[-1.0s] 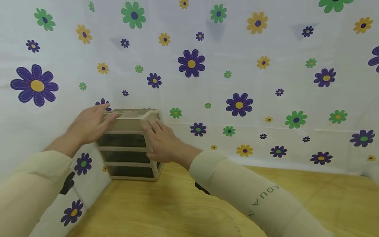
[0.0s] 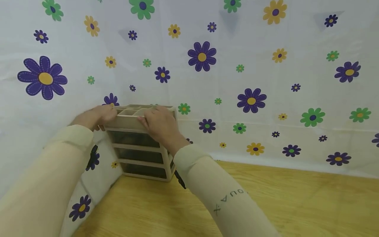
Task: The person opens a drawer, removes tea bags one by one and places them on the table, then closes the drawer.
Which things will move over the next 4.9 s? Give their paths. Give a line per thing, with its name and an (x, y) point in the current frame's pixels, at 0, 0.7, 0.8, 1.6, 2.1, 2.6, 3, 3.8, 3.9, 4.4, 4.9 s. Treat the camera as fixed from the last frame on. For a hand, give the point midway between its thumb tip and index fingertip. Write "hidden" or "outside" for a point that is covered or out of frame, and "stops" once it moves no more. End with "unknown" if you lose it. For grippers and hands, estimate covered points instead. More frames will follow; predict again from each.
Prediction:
beige three-drawer organizer: (141, 142) (155, 145) (159, 145) (205, 147) (230, 148) (255, 148) (257, 146) (262, 147) stops
translucent gray drawer with yellow handle: (136, 139) (152, 143) (156, 143) (202, 145) (229, 145) (255, 144) (257, 141) (263, 144) (266, 145) (265, 146) (256, 147)
right hand: (141, 121) (157, 123) (160, 123) (211, 124) (241, 123) (268, 122) (271, 119) (278, 117) (280, 116) (269, 116) (241, 116)

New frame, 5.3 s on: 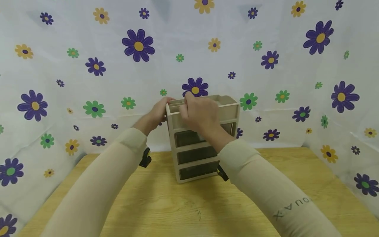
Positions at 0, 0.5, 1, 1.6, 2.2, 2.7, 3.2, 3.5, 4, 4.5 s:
translucent gray drawer with yellow handle: (197, 136) (198, 140) (196, 142) (196, 143) (193, 143) (190, 142) (199, 145) (200, 146) (194, 141) (187, 140)
left hand: (169, 103) (163, 110) (166, 119) (170, 120) (169, 122) (170, 123) (177, 129) (183, 134) (185, 136) (150, 106)
right hand: (183, 106) (191, 108) (203, 109) (197, 112) (174, 121) (177, 126) (187, 123) (199, 122) (209, 121) (208, 120)

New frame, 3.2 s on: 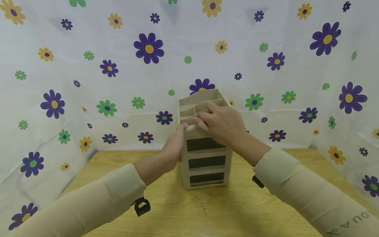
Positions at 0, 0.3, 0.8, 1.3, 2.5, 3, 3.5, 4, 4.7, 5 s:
beige three-drawer organizer: (205, 139) (204, 140) (204, 141) (205, 141) (205, 140) (207, 141) (214, 136) (217, 128) (210, 127) (204, 128)
translucent gray drawer with yellow handle: (205, 143) (206, 144) (200, 139) (193, 138) (193, 138) (202, 142) (213, 139) (217, 130) (211, 129) (204, 130)
left hand: (184, 128) (190, 132) (191, 135) (159, 105) (172, 106) (171, 113) (177, 113) (181, 108) (177, 106) (171, 106)
right hand: (194, 122) (205, 121) (215, 120) (214, 119) (219, 114) (223, 111) (227, 101) (235, 98) (231, 98) (225, 98)

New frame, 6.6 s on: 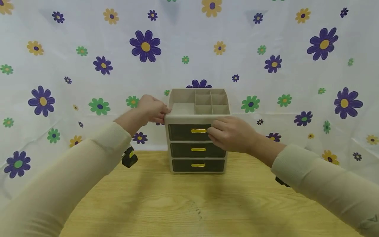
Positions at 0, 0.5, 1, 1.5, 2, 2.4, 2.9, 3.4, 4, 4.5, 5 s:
translucent gray drawer with yellow handle: (198, 132) (198, 131) (198, 131) (198, 133) (199, 136) (198, 140) (198, 143) (197, 149) (198, 153) stops
right hand: (203, 132) (197, 131) (197, 128) (196, 130) (196, 133) (196, 137) (196, 141) (195, 151) (197, 144) (197, 140) (195, 144)

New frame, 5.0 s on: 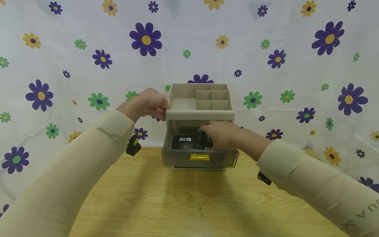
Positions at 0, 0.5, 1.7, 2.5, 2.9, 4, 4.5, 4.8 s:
black tea bag packet with barcode: (205, 140) (207, 140) (225, 126) (260, 112) (258, 145) (250, 167) stops
right hand: (197, 141) (195, 140) (217, 118) (254, 110) (251, 139) (243, 158) (247, 157) (241, 170)

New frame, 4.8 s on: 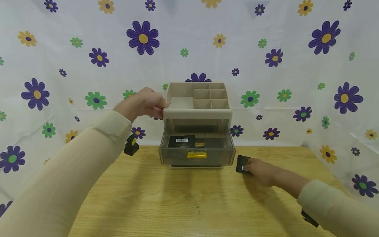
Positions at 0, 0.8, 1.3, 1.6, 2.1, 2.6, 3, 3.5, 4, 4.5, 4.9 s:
black tea bag packet with barcode: (245, 165) (241, 155) stops
black tea bag packet with barcode: (181, 143) (181, 143) (181, 143) (181, 143) (181, 143) (181, 143) (181, 143) (181, 141) (189, 132) (222, 100) (254, 87)
right hand: (238, 169) (236, 162) (235, 160) (239, 156) (242, 121) (200, 121) (177, 140) (176, 136) (188, 123) (223, 94) (255, 84)

